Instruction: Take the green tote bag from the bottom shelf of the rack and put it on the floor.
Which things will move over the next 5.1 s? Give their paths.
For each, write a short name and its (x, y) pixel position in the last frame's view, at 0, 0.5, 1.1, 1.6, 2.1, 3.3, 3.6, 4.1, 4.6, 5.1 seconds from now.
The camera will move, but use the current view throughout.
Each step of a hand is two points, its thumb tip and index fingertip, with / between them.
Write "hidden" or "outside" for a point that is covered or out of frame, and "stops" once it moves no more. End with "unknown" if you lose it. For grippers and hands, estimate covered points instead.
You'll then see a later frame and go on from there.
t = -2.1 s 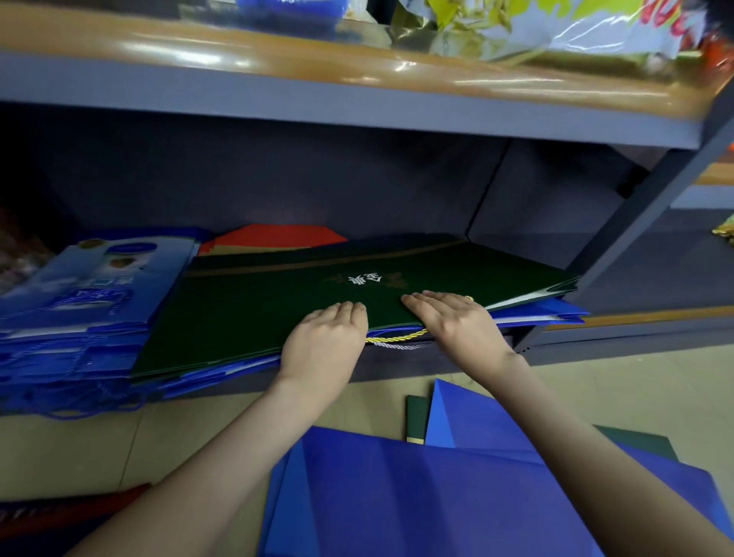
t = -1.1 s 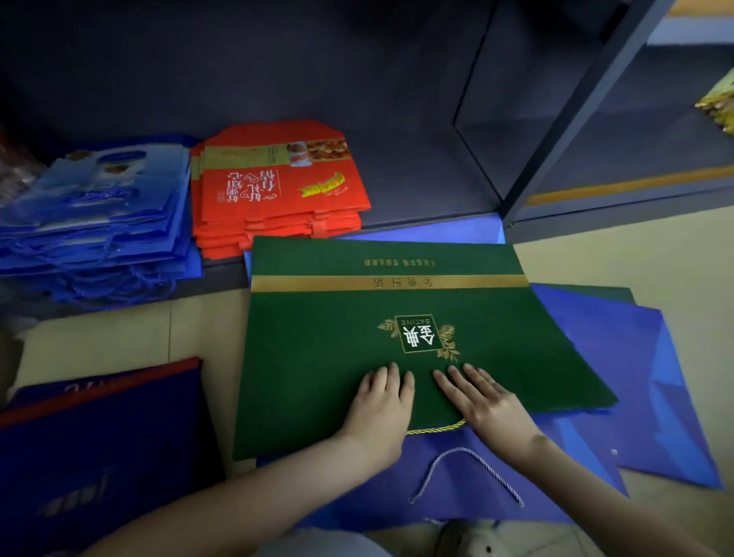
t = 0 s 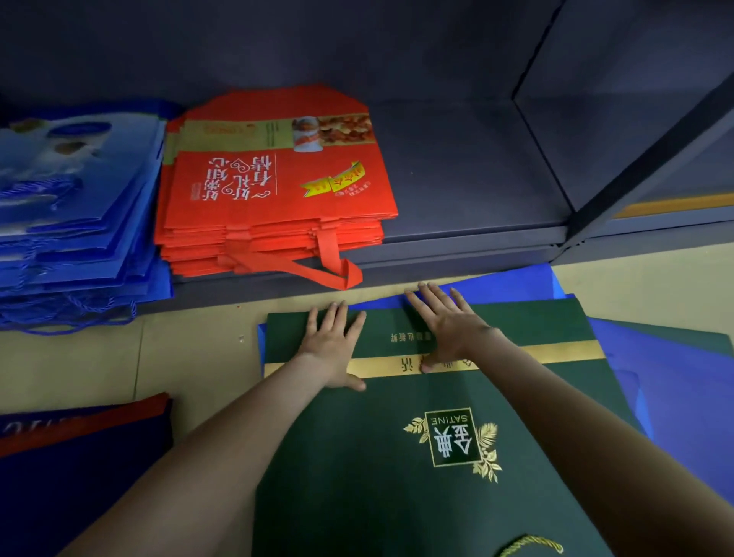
stack of green and blue tote bags: (447, 431) (467, 473) (483, 503) (512, 487) (620, 411) (573, 384) (559, 382) (488, 359) (625, 360) hidden
left hand: (366, 384)/(361, 305) (391, 400)/(382, 324) (391, 373)/(400, 322) (407, 333)/(411, 297) (440, 247)/(451, 201) (713, 353)/(663, 284) (707, 336)/(694, 280) (563, 300)/(527, 274) (713, 279)/(654, 257) unknown
right hand: (419, 367)/(409, 284) (448, 387)/(437, 318) (476, 390)/(483, 317) (532, 366)/(558, 342) (652, 315)/(702, 302) outside outside (729, 312)/outside outside unknown

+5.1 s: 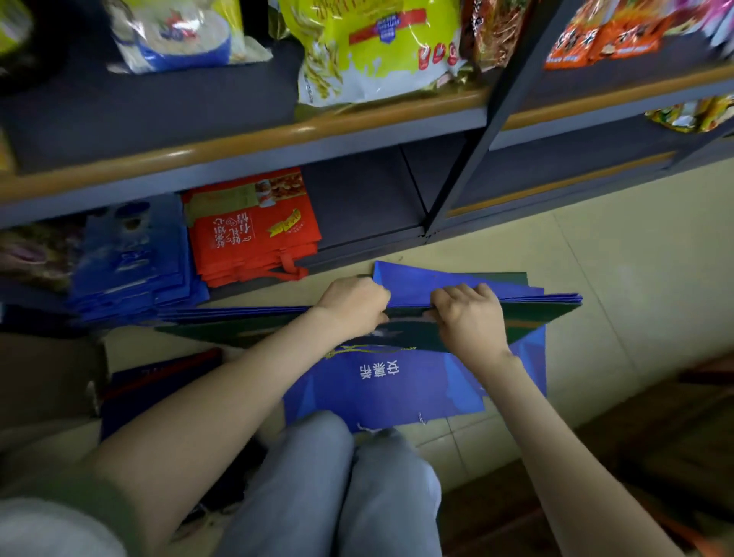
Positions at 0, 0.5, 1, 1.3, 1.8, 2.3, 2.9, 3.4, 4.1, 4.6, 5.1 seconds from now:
stack of green and blue tote bags: (384, 322) (402, 379) (378, 316) (452, 240) (713, 128) outside outside outside outside outside outside
left hand: (386, 309)/(375, 300) (333, 350)/(347, 351) (250, 440)/(300, 343) (301, 435)/(368, 363) (644, 278)/(667, 240) (675, 248)/(724, 168) outside outside outside outside outside
right hand: (442, 318)/(450, 316) (493, 360)/(459, 327) (614, 442)/(488, 314) outside/(593, 272) outside outside outside outside outside outside outside

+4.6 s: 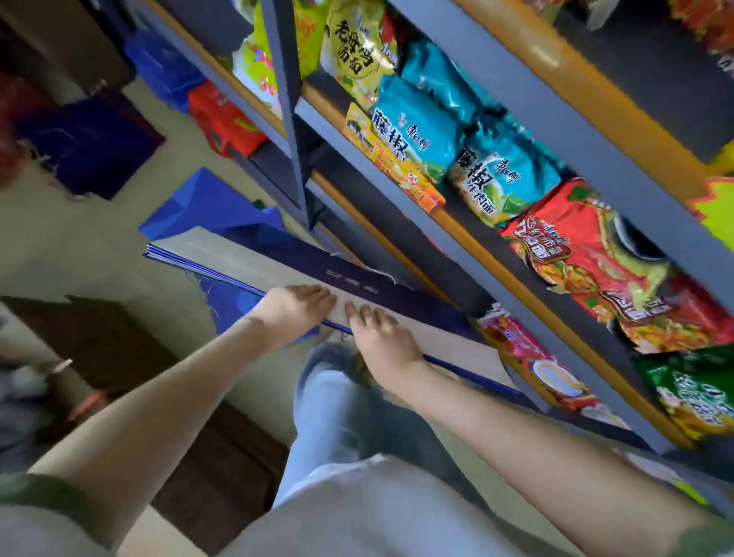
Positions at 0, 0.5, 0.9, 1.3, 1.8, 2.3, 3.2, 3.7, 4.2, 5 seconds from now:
stack of green and blue tote bags: (338, 293) (275, 293) (216, 277) (221, 277) (253, 272) (259, 287) (281, 280) (307, 279) (294, 281) (346, 297)
left hand: (318, 303)/(322, 307) (261, 320)/(271, 308) (214, 299)/(222, 293) (251, 286)/(239, 250) (266, 292)/(250, 275) (267, 308)/(240, 300) (280, 304)/(246, 300) (292, 306)/(255, 294) (271, 298)/(240, 287) (334, 324)/(301, 314)
right hand: (368, 331)/(358, 322) (313, 315)/(307, 309) (266, 296)/(242, 280) (267, 271)/(264, 267) (287, 258)/(286, 252) (291, 283)/(290, 252) (308, 266)/(290, 249) (343, 262)/(326, 243) (328, 265)/(319, 237) (377, 270)/(357, 252)

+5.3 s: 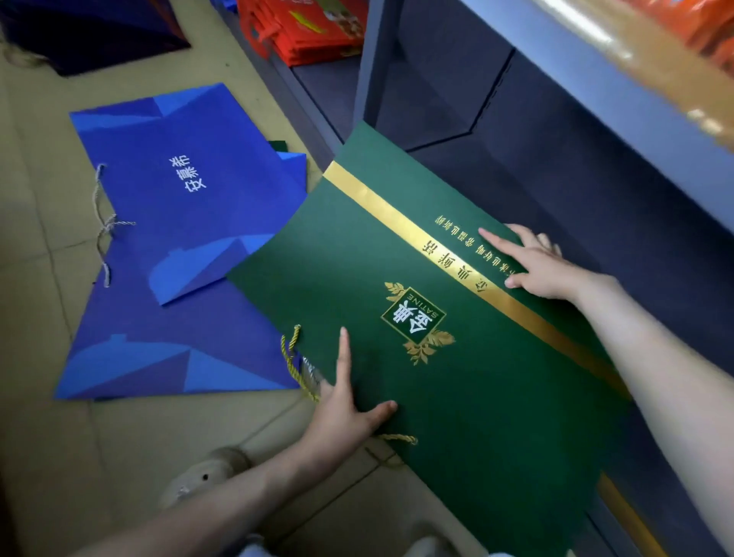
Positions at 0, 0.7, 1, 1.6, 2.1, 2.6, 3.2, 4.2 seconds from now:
stack of green and blue tote bags: (430, 322) (483, 314) (483, 317) (503, 295) (507, 300) (517, 243) stops
pair of blue tote bags with white lettering: (183, 230) (183, 230) (183, 230) (183, 230) (183, 230) (183, 230) (196, 220) (180, 244)
left hand: (398, 403)/(346, 323) (436, 335)/(445, 292) (358, 381)/(416, 322) (438, 286)/(463, 263) (437, 312)/(471, 275) (379, 315)/(399, 260) (220, 307)/(208, 272) (239, 389)/(251, 313)
right hand: (512, 281)/(480, 228) (444, 366)/(474, 315) (398, 431)/(435, 340) (506, 370)/(504, 327) (478, 357)/(498, 307) (396, 357)/(406, 281) (281, 267)/(284, 224) (261, 299)/(304, 259)

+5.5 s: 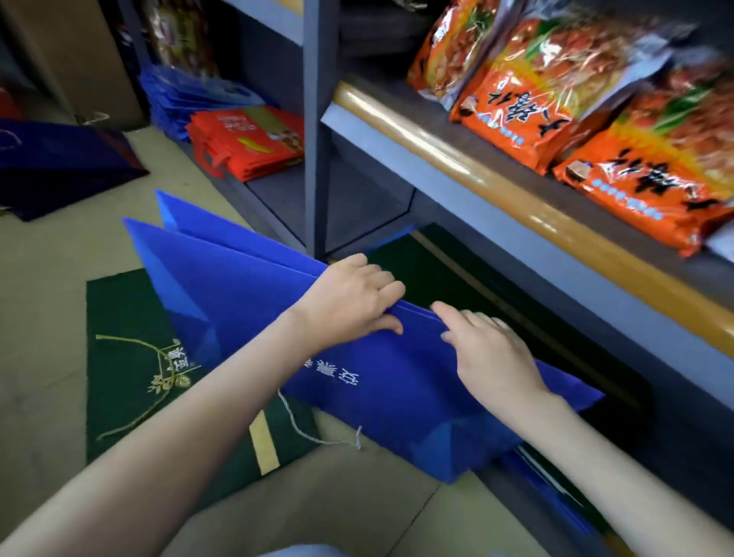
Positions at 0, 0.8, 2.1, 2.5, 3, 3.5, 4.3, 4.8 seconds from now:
pair of blue tote bags with white lettering: (338, 345) (390, 390) (497, 375) (486, 342) (491, 326) stops
green tote bag with gold stripe: (172, 379) (172, 379) (172, 379) (172, 379) (172, 379) (158, 356) (312, 350) (433, 393)
left hand: (407, 318)/(382, 293) (360, 538)/(422, 464) (462, 405)/(473, 397) (428, 389)/(433, 350) (277, 450)/(273, 391) (248, 477)/(248, 426) (400, 341)/(387, 319) (433, 443)/(459, 367)
right hand: (455, 346)/(437, 310) (503, 345)/(505, 338) (525, 483)/(500, 418) (465, 415)/(466, 372) (340, 423)/(325, 372) (280, 429)/(274, 376) (469, 373)/(422, 333) (566, 350)/(528, 315)

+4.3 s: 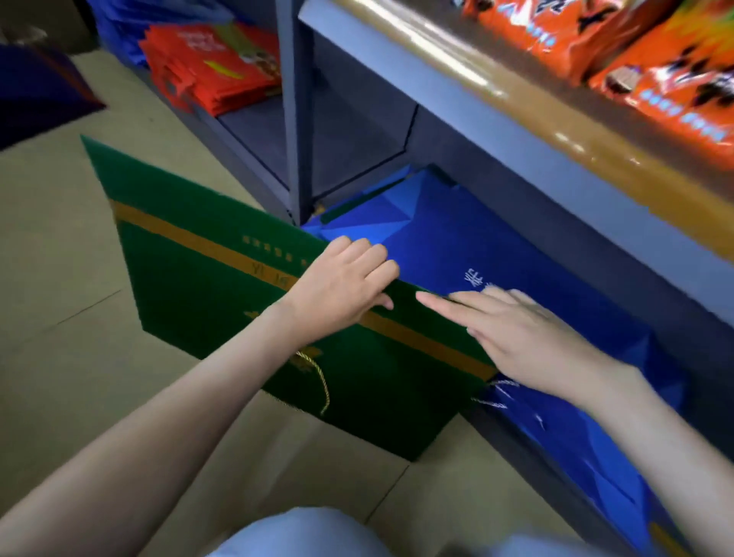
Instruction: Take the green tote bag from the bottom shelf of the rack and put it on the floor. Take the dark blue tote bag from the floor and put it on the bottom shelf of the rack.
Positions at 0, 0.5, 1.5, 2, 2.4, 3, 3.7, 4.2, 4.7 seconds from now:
green tote bag with gold stripe: (287, 304) (426, 348) (460, 320) (478, 287) (447, 236) (447, 236) (447, 236) hidden hidden
left hand: (395, 292)/(381, 269) (430, 398)/(459, 319) (411, 342)/(423, 326) (427, 320)/(426, 291) (370, 291)/(354, 266) outside unknown
right hand: (471, 326)/(422, 283) (573, 299)/(536, 262) (419, 398)/(437, 327) (438, 340)/(457, 289) (400, 307)/(398, 262) outside unknown

